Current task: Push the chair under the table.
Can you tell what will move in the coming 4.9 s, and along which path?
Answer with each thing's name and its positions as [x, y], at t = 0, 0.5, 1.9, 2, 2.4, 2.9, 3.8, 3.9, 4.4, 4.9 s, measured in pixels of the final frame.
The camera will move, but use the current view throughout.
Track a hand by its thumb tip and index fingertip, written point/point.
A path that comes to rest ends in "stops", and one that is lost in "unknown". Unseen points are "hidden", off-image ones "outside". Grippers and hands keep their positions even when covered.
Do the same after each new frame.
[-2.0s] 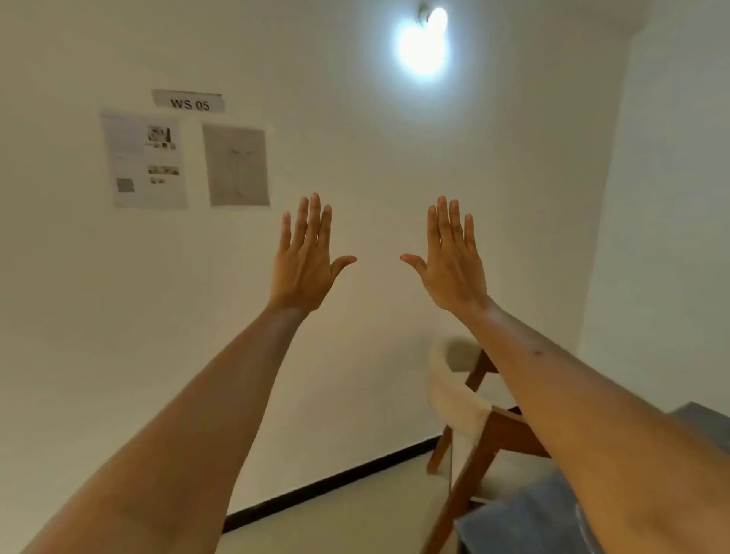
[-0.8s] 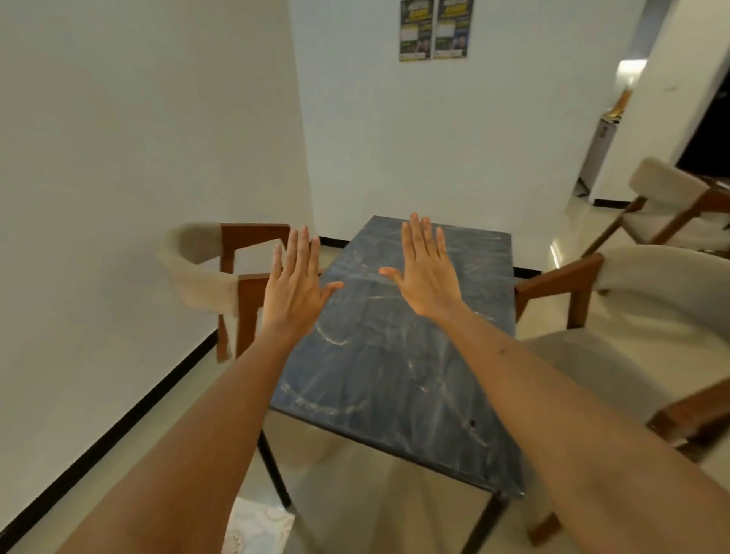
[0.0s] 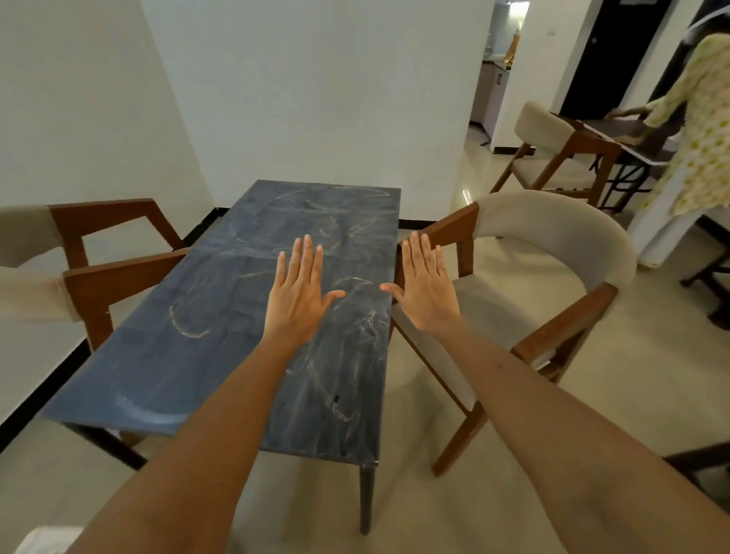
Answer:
wooden armchair with beige upholstery: [502, 308] [502, 308] [502, 308] [502, 308] [502, 308] [502, 308] [501, 313] [497, 313] [486, 314] [484, 315]
left hand: [342, 286]/[313, 247] [463, 279]/[439, 243] [563, 248]/[531, 236] [563, 244]/[533, 233] [561, 228]/[531, 229] [540, 235]/[507, 236] [521, 250]/[505, 258] [518, 249]/[503, 257] [554, 306]/[544, 312] [567, 310]/[577, 323]
right hand: [382, 283]/[409, 241] [485, 281]/[512, 248] [573, 222]/[574, 195] [569, 218]/[569, 192] [555, 208]/[548, 184] [524, 208]/[511, 187] [484, 214]/[471, 200] [479, 216]/[466, 202] [463, 221]/[460, 214] [466, 218]/[460, 210]

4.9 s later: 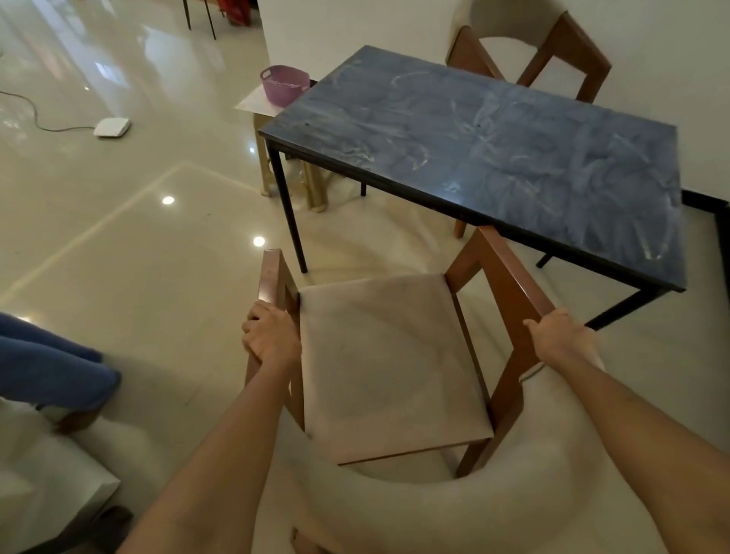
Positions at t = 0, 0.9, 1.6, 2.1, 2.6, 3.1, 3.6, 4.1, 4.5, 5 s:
wooden armchair with beige upholstery: [394, 377] [385, 374] [384, 380] [371, 377] [368, 377] [366, 375] [367, 361] [372, 341] [379, 327] [379, 322]
left hand: [277, 328]/[251, 311] [286, 292]/[270, 276] [257, 346]/[238, 340] [250, 314]/[222, 298] [238, 336]/[203, 303] [231, 328]/[206, 319] [235, 302]/[221, 298] [250, 278]/[235, 273] [260, 259]/[245, 252] [264, 249]/[248, 243]
right hand: [529, 320]/[560, 325] [532, 346]/[561, 358] [521, 356]/[555, 371] [496, 391]/[513, 409] [479, 405]/[523, 423] [475, 449]/[495, 455] [487, 422]/[493, 429] [485, 383]/[497, 392] [487, 357]/[499, 367] [493, 348]/[500, 358]

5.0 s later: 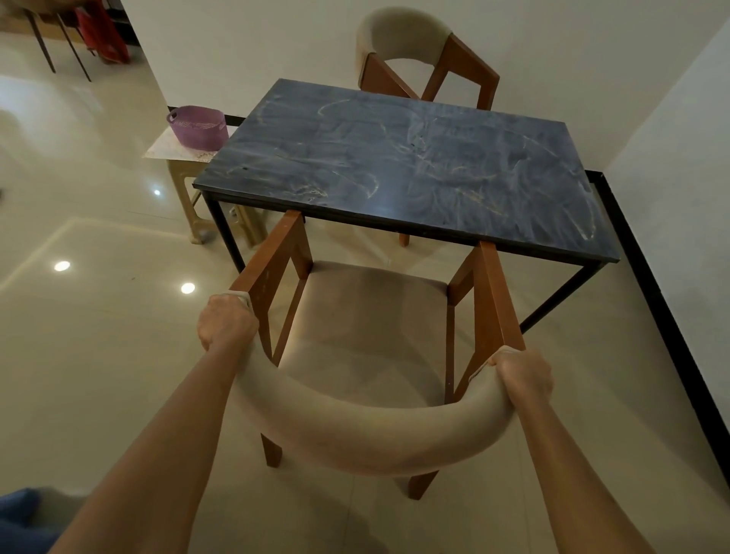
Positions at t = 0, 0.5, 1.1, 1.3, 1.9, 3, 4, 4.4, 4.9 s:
wooden armchair with beige upholstery: [367, 352] [373, 352] [318, 328] stops
left hand: [249, 316]/[227, 314] [248, 322]/[222, 304] [476, 297]/[457, 250] [557, 283]/[533, 239] [629, 221]/[615, 181] [672, 117]/[654, 94] [597, 54]/[583, 39] [568, 39]/[554, 27] [515, 31]/[501, 22]
right hand: [503, 358]/[511, 365] [503, 354]/[513, 361] [554, 315]/[597, 281] [606, 294]/[648, 258] [648, 222]/[686, 194] [682, 117]/[702, 93] [610, 46]/[609, 35] [577, 31]/[571, 22] [518, 32]/[508, 27]

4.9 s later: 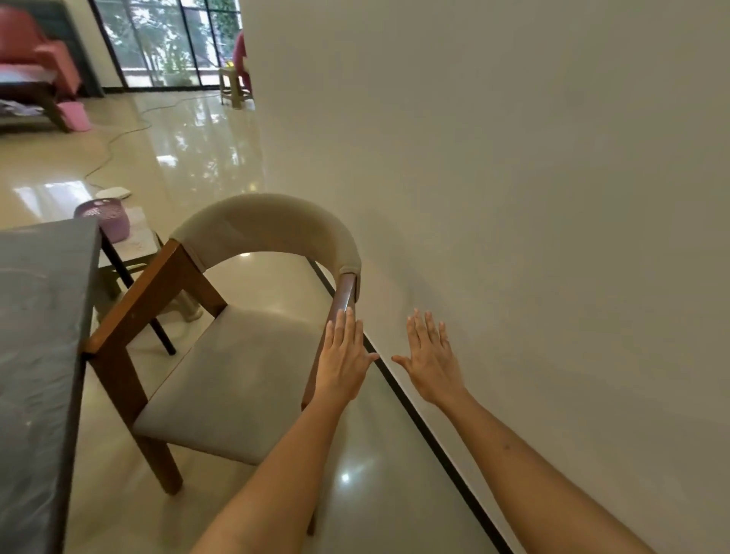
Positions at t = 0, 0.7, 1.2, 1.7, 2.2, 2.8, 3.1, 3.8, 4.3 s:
wooden armchair with beige upholstery: [240, 354] [240, 354] [263, 333] [279, 326] [278, 328] [279, 324] [276, 324] [258, 319] [251, 322]
left hand: [377, 350]/[356, 314] [349, 334]/[318, 314] [345, 349]/[325, 353] [333, 364]/[308, 365] [309, 390]/[275, 392] [265, 391]/[244, 446] [258, 399]/[238, 450] [179, 403]/[143, 448] [209, 400]/[185, 437]
right hand: [394, 355]/[414, 329] [366, 269]/[334, 241] [357, 303]/[344, 281] [354, 320]/[354, 296] [339, 353]/[347, 329] [342, 247]/[367, 235] [353, 246]/[368, 240] [326, 253]/[348, 252] [254, 239]/[248, 221]

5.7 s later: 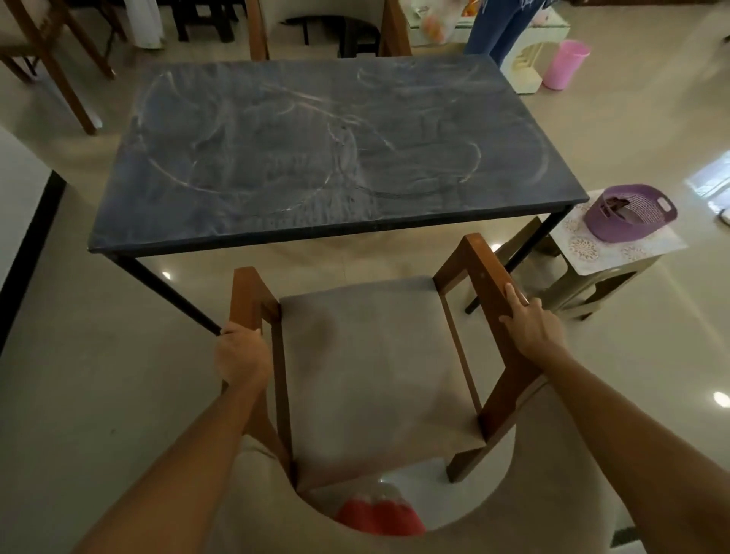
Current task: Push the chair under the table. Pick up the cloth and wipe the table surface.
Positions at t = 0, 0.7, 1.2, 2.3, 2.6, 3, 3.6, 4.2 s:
wooden armchair with beige upholstery: [376, 383] [376, 362] [378, 357] [380, 340] stops
left hand: [257, 330]/[227, 337] [260, 303]/[235, 311] [259, 298]/[236, 305] [473, 253]/[455, 219] [601, 232]/[583, 197] [692, 223]/[678, 187] [706, 200]/[695, 171] [716, 173]/[694, 154]
right hand: [503, 313]/[513, 278] [496, 289]/[505, 256] [493, 284]/[504, 252] [546, 251]/[570, 217] [626, 239]/[649, 208] [697, 230]/[722, 200] [721, 199]/outside [728, 168]/[722, 144]

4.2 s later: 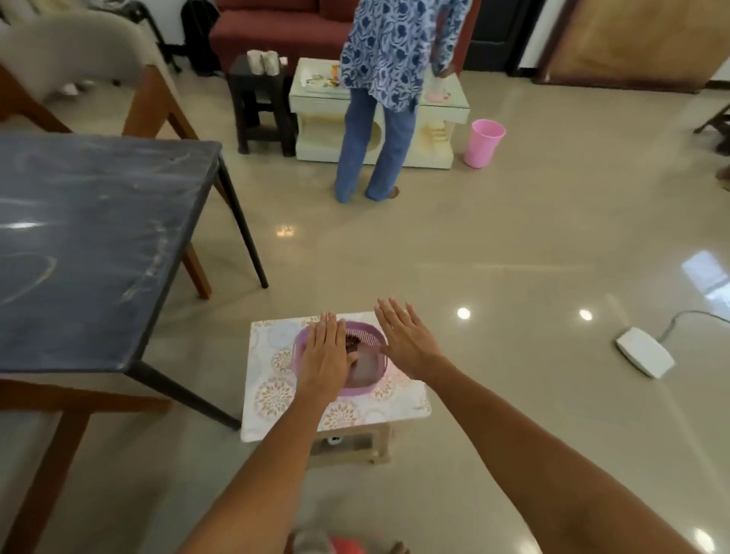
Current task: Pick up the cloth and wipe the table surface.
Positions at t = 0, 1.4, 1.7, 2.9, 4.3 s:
red checkered cloth: [351, 344] [351, 344] [331, 346] [337, 340] [47, 230]
left hand: [356, 347]/[337, 314] [344, 339]/[330, 364] [328, 346]/[326, 363] [336, 349]/[325, 345] [15, 265]/[4, 276]
right hand: [376, 343]/[379, 305] [323, 318]/[310, 334] [327, 339]/[329, 342] [322, 334]/[319, 349] [16, 217]/[19, 225]

